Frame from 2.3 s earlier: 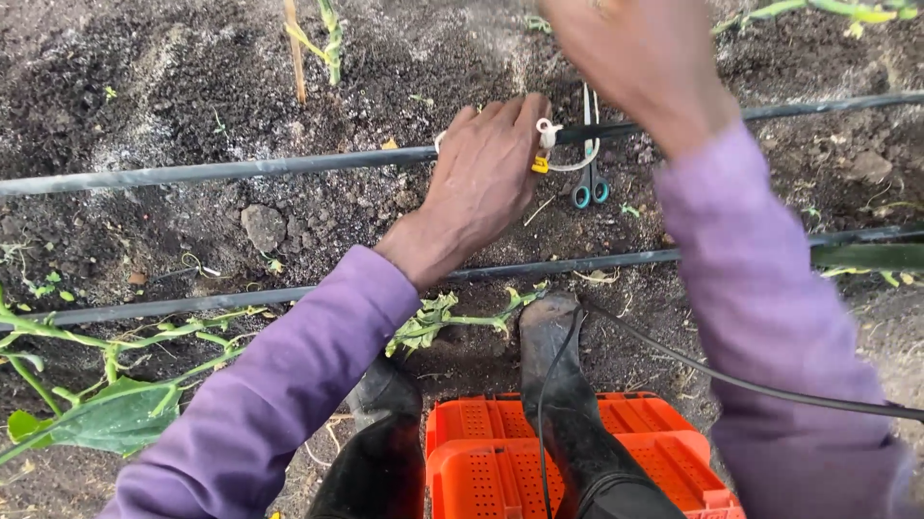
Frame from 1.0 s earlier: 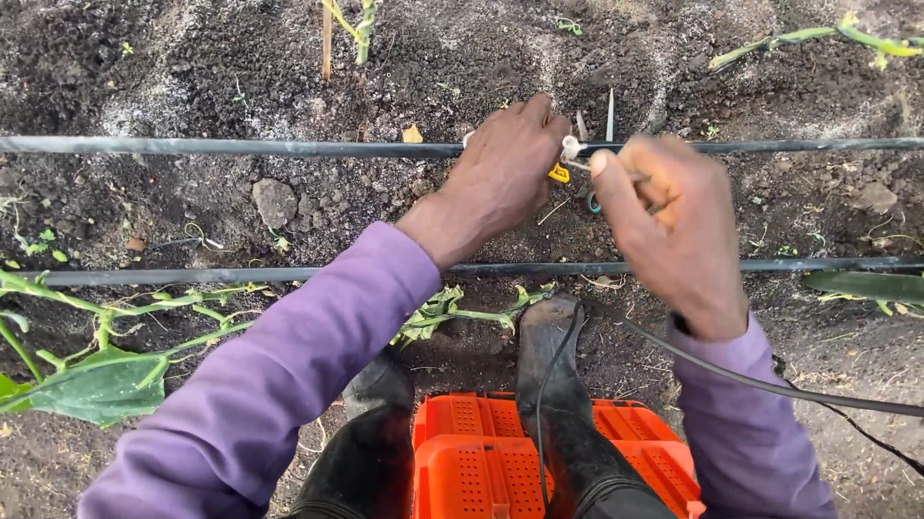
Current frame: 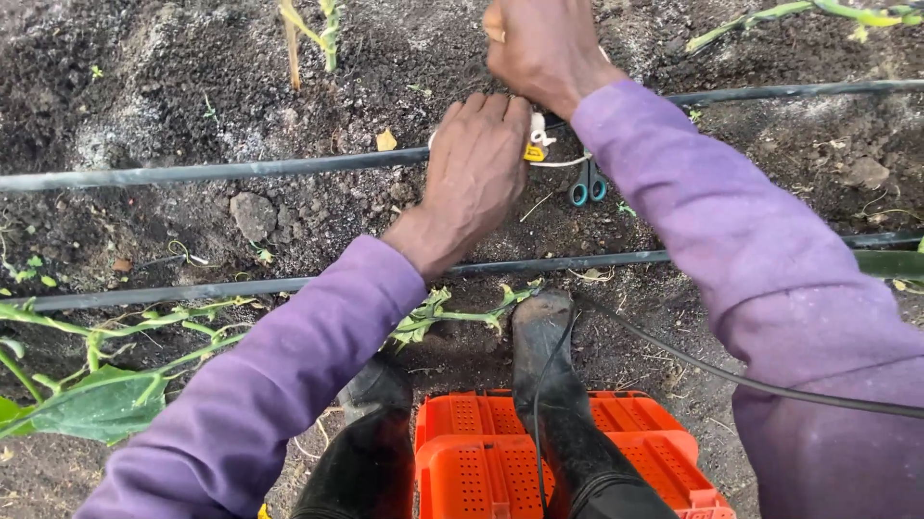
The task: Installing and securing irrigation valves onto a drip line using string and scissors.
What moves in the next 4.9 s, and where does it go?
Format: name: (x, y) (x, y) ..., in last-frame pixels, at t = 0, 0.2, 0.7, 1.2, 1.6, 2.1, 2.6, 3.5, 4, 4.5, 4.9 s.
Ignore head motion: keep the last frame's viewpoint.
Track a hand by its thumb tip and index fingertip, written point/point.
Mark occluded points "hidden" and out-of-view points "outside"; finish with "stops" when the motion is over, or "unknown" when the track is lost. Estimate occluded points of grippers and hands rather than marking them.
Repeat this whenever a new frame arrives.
white string: (556, 161) (562, 146) (572, 149) (599, 154) (623, 155) (567, 181) (570, 151) (536, 205) (534, 209) (576, 167) (544, 182)
green and yellow valve: (530, 144) (532, 143) (538, 151) (539, 165) (539, 159) (547, 172) (545, 161) (540, 145) (543, 145) (536, 135) (531, 144)
black drip line: (411, 156) (415, 156) (417, 163) (418, 158) (416, 155) (421, 161) (421, 154) (419, 134) (420, 137) (420, 124) (416, 131)
left hand: (504, 132)/(516, 138) (502, 133)/(514, 138) (511, 158)/(529, 125) (526, 165)/(532, 132) (537, 161)/(534, 134) (543, 190)/(540, 152) (532, 168)/(535, 135) (536, 114)/(527, 126) (539, 116)/(532, 129) (502, 122)/(528, 121) (523, 158)/(530, 117)
right hand: (510, 39)/(518, 47) (512, 35)/(510, 42) (520, 66)/(523, 62) unknown

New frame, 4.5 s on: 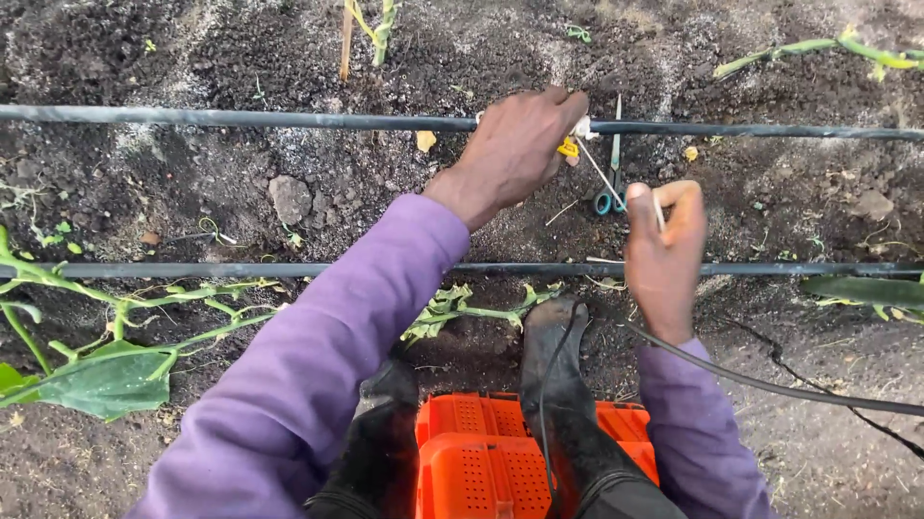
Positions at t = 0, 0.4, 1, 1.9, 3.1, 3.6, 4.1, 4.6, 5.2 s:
white string: (603, 176) (576, 186) (580, 103) (565, 130) hidden (621, 76) (614, 167) (624, 253) (584, 156)
black drip line: (456, 124) (453, 130) (454, 140) (451, 145) (461, 131) (460, 132) (457, 134) (456, 128) (454, 124)
left hand: (535, 128)/(561, 129) (553, 163)/(564, 125) (562, 165)/(562, 128) (542, 127)/(546, 138) (555, 148)/(569, 131) (568, 164)/(575, 130) (559, 166)/(570, 131) (571, 126)/(567, 125) (560, 127)/(594, 116)
right hand: (641, 186)/(647, 208) (576, 209)/(571, 229) (581, 62)/(607, 98) (541, 36)/(568, 65) unknown

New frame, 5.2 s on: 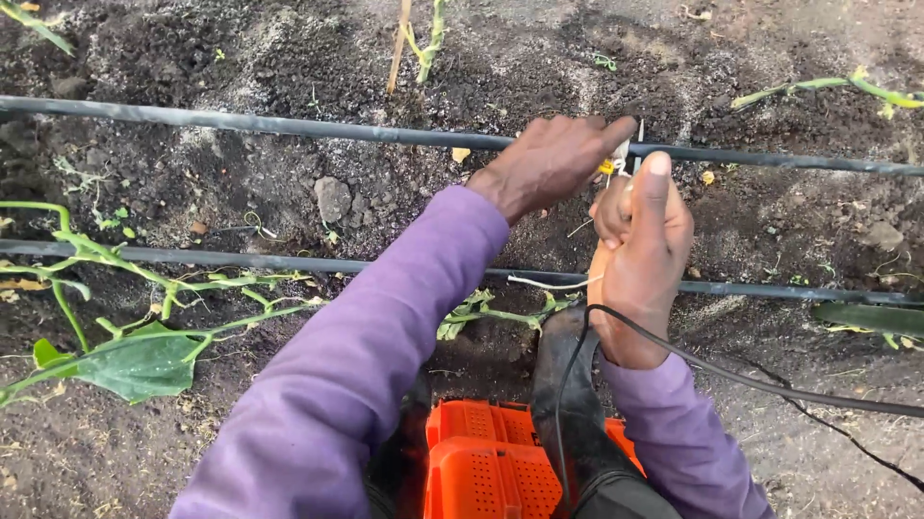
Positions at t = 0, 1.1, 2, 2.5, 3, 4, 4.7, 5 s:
white string: (612, 173) (607, 107) (592, 152) (574, 109) (589, 97) (660, 197) (610, 187) (607, 202)
green and yellow valve: (606, 163) (594, 156) (593, 179) (596, 185) (596, 192) (596, 175) (601, 155) (605, 171)
black drip line: (488, 141) (487, 146) (482, 172) (485, 180) (488, 172) (489, 156) (487, 139) (489, 151)
left hand: (586, 149)/(617, 141) (593, 167)/(590, 125) (582, 186)/(578, 157) (588, 188)/(596, 137) (586, 179)/(592, 160) (593, 186)/(593, 152) (602, 143)/(600, 143) (626, 157)/(605, 168)
right hand: (660, 167)/(618, 225) (629, 17)/(656, 29) (549, 21)/(561, 50) (522, 33)/(535, 46) (676, 31)/(666, 22) (722, 214)/(690, 265) (694, 171)/(657, 241) (684, 201)/(647, 276)

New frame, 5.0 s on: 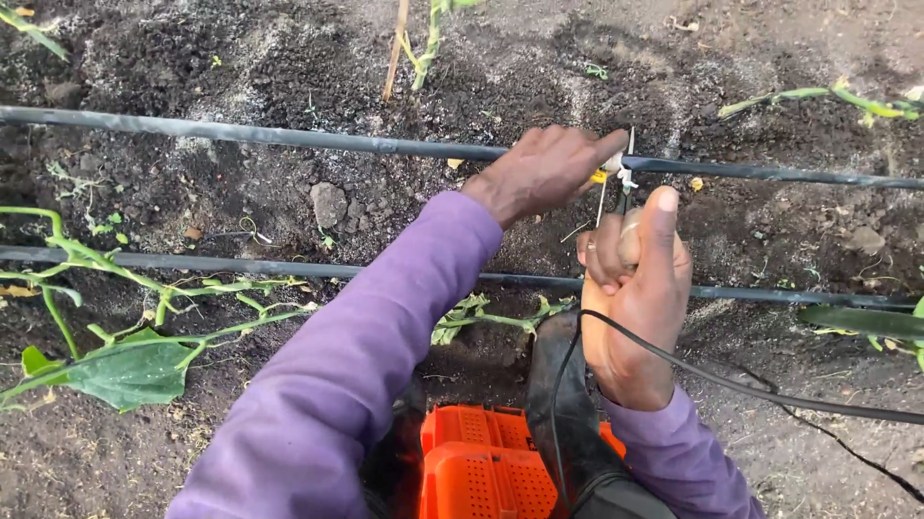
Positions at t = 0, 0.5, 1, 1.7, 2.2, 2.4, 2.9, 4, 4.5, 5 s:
white string: (602, 202) (621, 188) (616, 123) (593, 142) (601, 135) (583, 128) (614, 180) (619, 193) (606, 208) (615, 218)
green and yellow valve: (599, 173) (592, 180) (593, 189) (596, 193) (600, 205) (597, 204) (598, 198) (591, 175) (590, 186) (582, 203)
black drip line: (485, 153) (483, 161) (484, 168) (485, 179) (493, 179) (492, 176) (492, 177) (485, 152) (481, 165) (483, 175)
left hand: (620, 159)/(599, 171) (583, 187)/(588, 163) (590, 186)/(587, 166) (578, 173)/(581, 176) (589, 187)/(606, 161) (590, 182)/(597, 173) (595, 205)/(603, 164) (568, 173)/(592, 159) (577, 194)/(612, 159) (574, 209)/(587, 176)
right hand: (676, 201)/(640, 274) (776, 157)/(731, 236) outside/(651, 27) (544, 53)/(549, 81) (558, 55)/(583, 94) (661, 69)/(670, 64) (595, 198)/(585, 172) (696, 185)/(665, 248) (677, 214)/(645, 273) (718, 221)/(684, 283)

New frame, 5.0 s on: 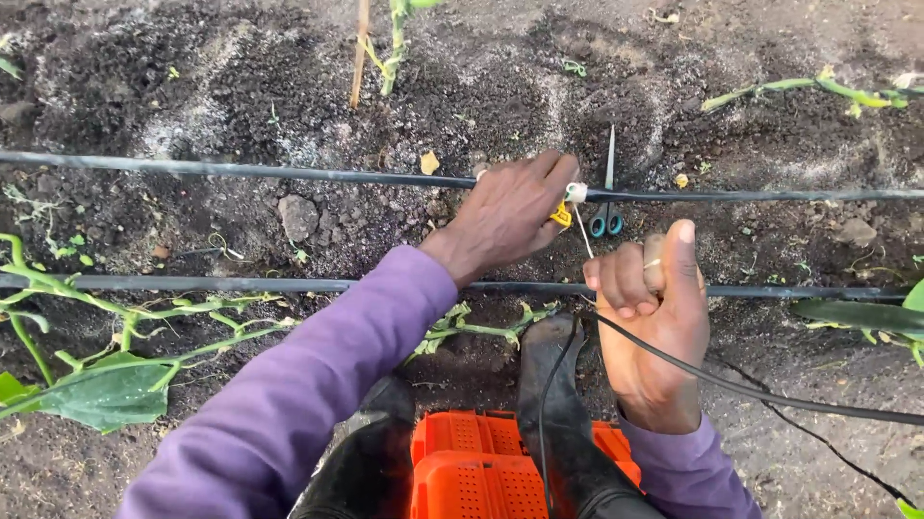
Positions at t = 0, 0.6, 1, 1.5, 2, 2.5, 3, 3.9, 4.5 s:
white string: (583, 231) (587, 245) (586, 239) (578, 164) (574, 161) (579, 194) (586, 223) (579, 197) (568, 203)
green and yellow valve: (560, 208) (565, 225) (563, 226) (569, 218) (566, 209) (565, 209) (569, 199) (569, 184) (565, 190)
black drip line: (456, 182) (457, 197) (456, 200) (458, 198) (458, 198) (456, 195) (456, 183) stops
left hand: (552, 214)/(563, 179) (559, 246)/(570, 198) (562, 248)/(565, 197) (548, 196)/(557, 201) (553, 205)/(577, 179) (547, 215)/(570, 184) (555, 206)/(568, 179) (565, 195)/(582, 171) (561, 200)/(579, 171)
right hand: (692, 231)/(659, 297) (685, 247)/(661, 315) (687, 220)/(662, 293) (547, 38)/(550, 80) (532, 70)/(547, 105) (594, 237)/(591, 214) (593, 249)/(576, 253) (667, 174)/(635, 232) (659, 195)/(622, 238)

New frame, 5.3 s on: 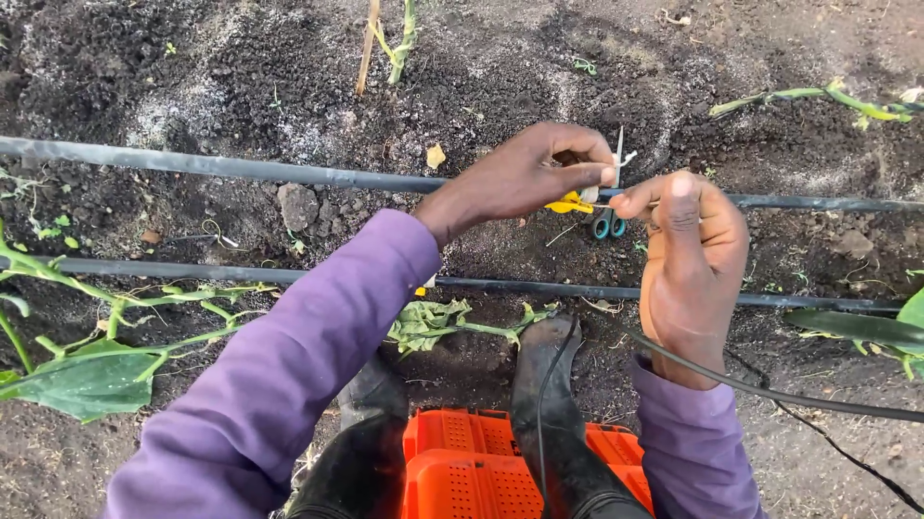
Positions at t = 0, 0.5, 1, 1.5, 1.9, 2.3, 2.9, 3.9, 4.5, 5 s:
white string: (599, 203) (620, 200) (654, 136) (662, 142) (654, 130) (653, 121) (656, 115) (577, 174) (591, 197) (591, 202)
green and yellow valve: (569, 198) (580, 214) (586, 205) (577, 206) (572, 195) (570, 188) (576, 185) (551, 180) stops
black drip line: (436, 185) (450, 188) (438, 191) (437, 191) (435, 186) (441, 179) (445, 173) (437, 166) stops
left hand: (609, 174)/(614, 187) (637, 186)/(644, 199) (639, 166)/(616, 210) (641, 164)/(618, 203) (641, 157)/(618, 194) (640, 153)/(626, 180) (640, 153)/(636, 169) (592, 102)/(598, 133) (646, 84)/(618, 111) (637, 96)/(616, 116)
right hand: (686, 185)/(642, 218) (690, 156)/(652, 193) (704, 84)/(666, 125) (634, 188)/(647, 179) (623, 196)/(661, 201) (600, 186)/(647, 201) (605, 166)/(648, 209) (585, 247)/(585, 218) (591, 230)/(580, 239) (595, 238)/(578, 239)

